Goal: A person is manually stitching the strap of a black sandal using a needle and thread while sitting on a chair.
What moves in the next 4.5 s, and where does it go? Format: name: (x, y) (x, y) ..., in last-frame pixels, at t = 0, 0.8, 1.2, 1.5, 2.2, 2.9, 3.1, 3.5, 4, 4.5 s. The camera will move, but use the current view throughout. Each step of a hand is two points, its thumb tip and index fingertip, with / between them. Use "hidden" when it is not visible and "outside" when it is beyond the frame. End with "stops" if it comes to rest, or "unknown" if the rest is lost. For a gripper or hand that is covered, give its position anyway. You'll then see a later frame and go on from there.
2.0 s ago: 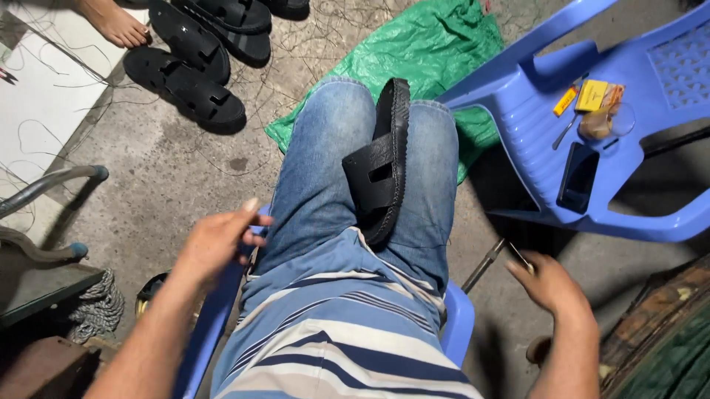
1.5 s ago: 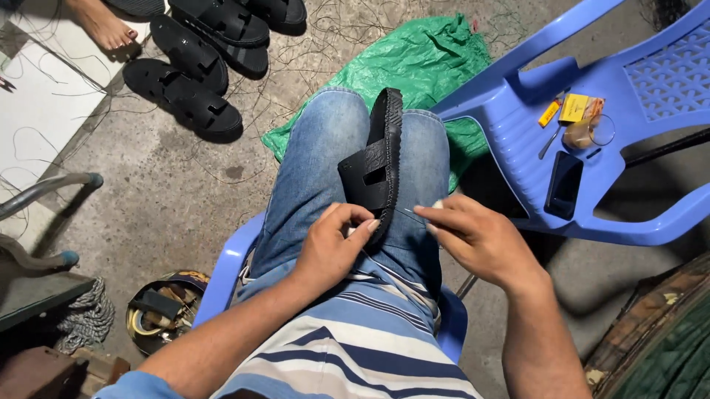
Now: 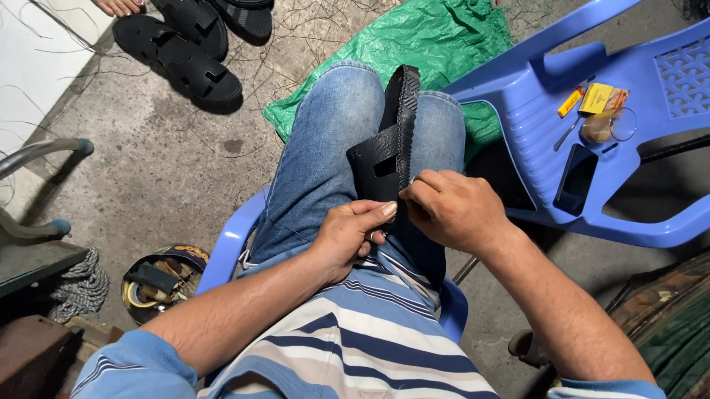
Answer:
brass-handled stitching awl: (412, 192) (417, 189) (416, 189) (417, 192) (457, 206) (442, 218) (426, 222) (438, 233) (442, 223) (446, 214)
thin black thread: hidden hidden hidden hidden (424, 195) (415, 209) (405, 214) (414, 230) (417, 219) (419, 206)
left hand: (393, 206)/(393, 207) (379, 213)/(382, 200) (389, 206)/(367, 195) (380, 212)/(392, 185) (402, 196)/(405, 189) (392, 221)/(394, 219) (384, 224)/(390, 222) (383, 229)/(388, 227) (386, 232)/(392, 222) (382, 263)/(392, 266)
right hand: (408, 202)/(418, 200) (421, 200)/(419, 193) (423, 200)/(418, 195) (427, 215)/(415, 199) (431, 215)/(421, 177) (422, 210)/(422, 214) (409, 223)/(409, 214) (417, 236)/(409, 241) (669, 278)/(676, 259) (421, 205)/(418, 200)

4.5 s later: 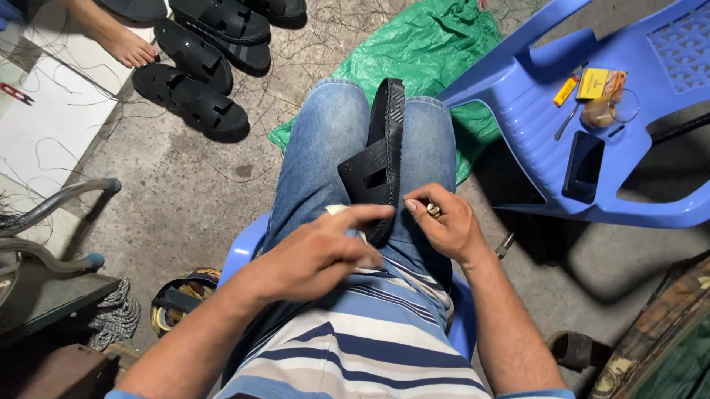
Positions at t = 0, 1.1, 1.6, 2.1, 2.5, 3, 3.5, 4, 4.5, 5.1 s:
brass-handled stitching awl: (433, 208) (449, 199) (410, 205) (408, 207) (397, 201) stops
thin black thread: (401, 203) (418, 210) hidden hidden hidden hidden hidden hidden hidden hidden
left hand: (363, 258)/(374, 261) (262, 203)/(250, 209) (372, 191)/(375, 186) (381, 189)/(381, 190) (370, 199)/(375, 185) (357, 248)/(362, 238) (374, 217)/(376, 204) (375, 221)/(359, 209) (374, 224)/(362, 215) (376, 218)/(362, 210)
right hand: (407, 203)/(404, 198) (449, 205)/(433, 183) (414, 216)/(395, 202) (415, 224)/(396, 206) (402, 210)/(402, 206) (400, 203)/(399, 201) (395, 199)/(392, 197) (394, 197)/(393, 196) (411, 207)/(401, 205) (394, 201)/(396, 205)

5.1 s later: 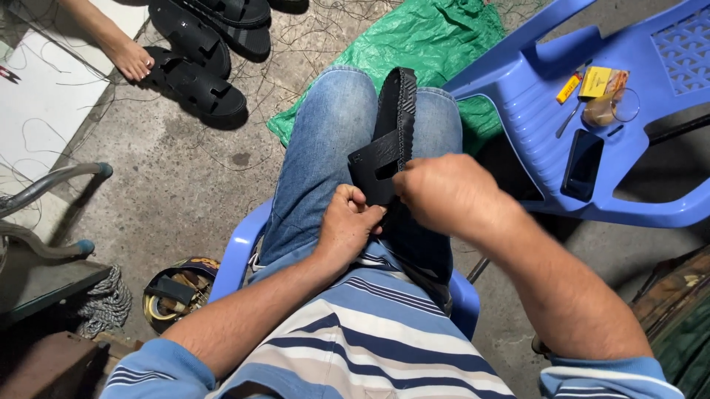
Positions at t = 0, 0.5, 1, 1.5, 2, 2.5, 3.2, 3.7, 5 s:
brass-handled stitching awl: (407, 192) (404, 191) (407, 187) (409, 183) (408, 180) (423, 182) (446, 186) (448, 201) (444, 187)
thin black thread: hidden hidden hidden hidden hidden hidden (423, 204) (409, 206) (421, 180)
left hand: (382, 211)/(368, 203) (384, 215)/(366, 207) (383, 210)/(366, 204) (336, 248)/(342, 242) (379, 223)/(387, 213) (382, 213)/(364, 201) (404, 219)/(394, 181) (393, 213)/(394, 209) (396, 279)/(408, 299)
right hand: (405, 194)/(406, 198) (411, 196)/(406, 196) (403, 195)/(404, 192) (407, 193)/(405, 192) (406, 194)/(405, 192) (403, 195)/(404, 188) (460, 195)/(426, 170) (414, 208)/(418, 212) (419, 187)/(416, 184)

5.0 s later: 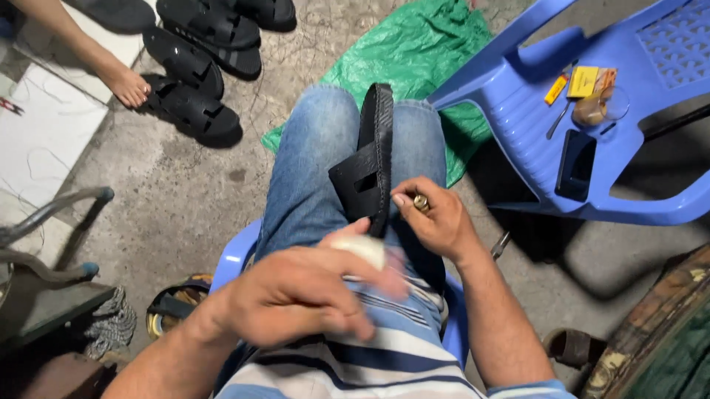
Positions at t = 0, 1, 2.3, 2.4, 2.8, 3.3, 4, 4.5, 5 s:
brass-handled stitching awl: (420, 202) (457, 243) (407, 216) (407, 215) (397, 211) (395, 206) (392, 196) (393, 197) (458, 179)
thin black thread: (389, 198) (413, 233) hidden hidden hidden hidden hidden hidden hidden
left hand: (353, 302)/(368, 321) (247, 232)/(255, 237) (392, 232)/(384, 184) (392, 232)/(384, 185) (394, 228)/(385, 186) (351, 241)/(356, 228) (353, 226)/(351, 215) (372, 218)/(353, 210) (361, 224)/(349, 205)
right hand: (397, 203)/(394, 199) (442, 254)/(433, 233) (410, 230)/(395, 209) (411, 227)/(400, 208) (403, 221)/(403, 207) (401, 218)/(400, 206) (394, 205)/(396, 197) (390, 206)/(396, 199) (454, 223)/(415, 187)

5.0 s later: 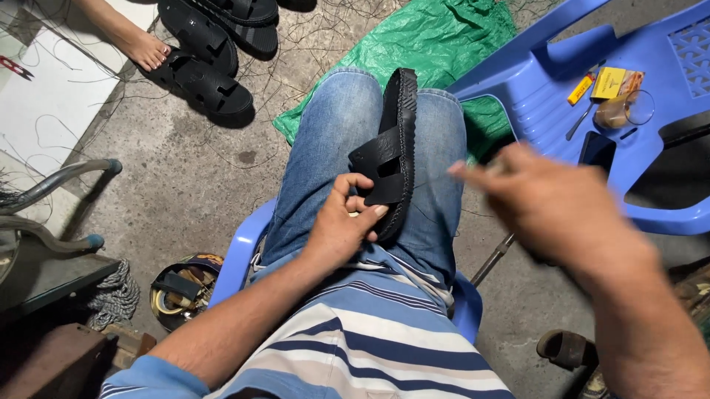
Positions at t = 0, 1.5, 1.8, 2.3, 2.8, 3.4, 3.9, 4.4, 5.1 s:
black slide sandal: (390, 154) (393, 159) (392, 159) (392, 159) (392, 159) (391, 161) (394, 162) (396, 159) (408, 151)
brass-handled stitching awl: (488, 171) hidden (472, 233) (684, 253) (445, 210) (441, 218) (479, 200) (424, 209) (432, 200)
thin black thread: hidden hidden (430, 210) (440, 210) (412, 203) (407, 209) (434, 231) hidden hidden
left hand: (381, 211)/(369, 192) (384, 236)/(388, 233) (368, 223)/(366, 215) (359, 226)/(363, 223) (372, 257)/(377, 259) (375, 227)/(375, 223) (287, 212)/(301, 230) (379, 209)/(386, 186) (396, 194)/(394, 198)
right hand: (480, 216)/(441, 176) (596, 218)/(584, 204) (457, 230)/(461, 198) (663, 232)/(679, 231) (420, 204)/(418, 200) (414, 207)/(409, 203) (465, 207)/(457, 185) (429, 221)/(412, 205) (445, 211)/(417, 187)

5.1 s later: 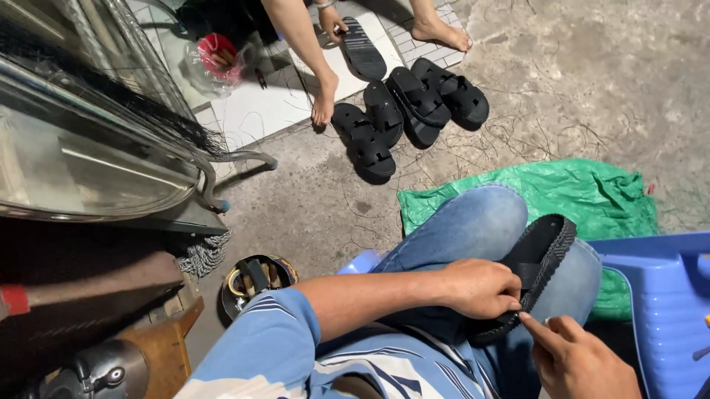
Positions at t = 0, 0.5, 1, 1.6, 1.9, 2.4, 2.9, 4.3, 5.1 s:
black slide sandal: (535, 275) (525, 271) (523, 271) (524, 276) (509, 263) (521, 273) (520, 275) (525, 276) (512, 274)
brass-handled stitching awl: (535, 329) (527, 326) (532, 336) (523, 338) (530, 322) (537, 328) (535, 329) (535, 320) (532, 313)
left hand: (517, 304)/(508, 307) (504, 301)/(498, 303) (503, 301)/(497, 302) (502, 302)/(500, 303) (491, 289)/(499, 286) (509, 298)/(511, 295) (511, 299)/(511, 296) (457, 328)/(460, 325) (481, 326)/(468, 303)
right hand: (544, 347)/(525, 310) (532, 355)/(521, 316) (539, 351)/(526, 323) (531, 355)/(518, 324) (541, 341)/(525, 316) (546, 345)/(532, 322) (542, 344)/(528, 320) (539, 330)/(534, 325) (527, 318)/(521, 311)

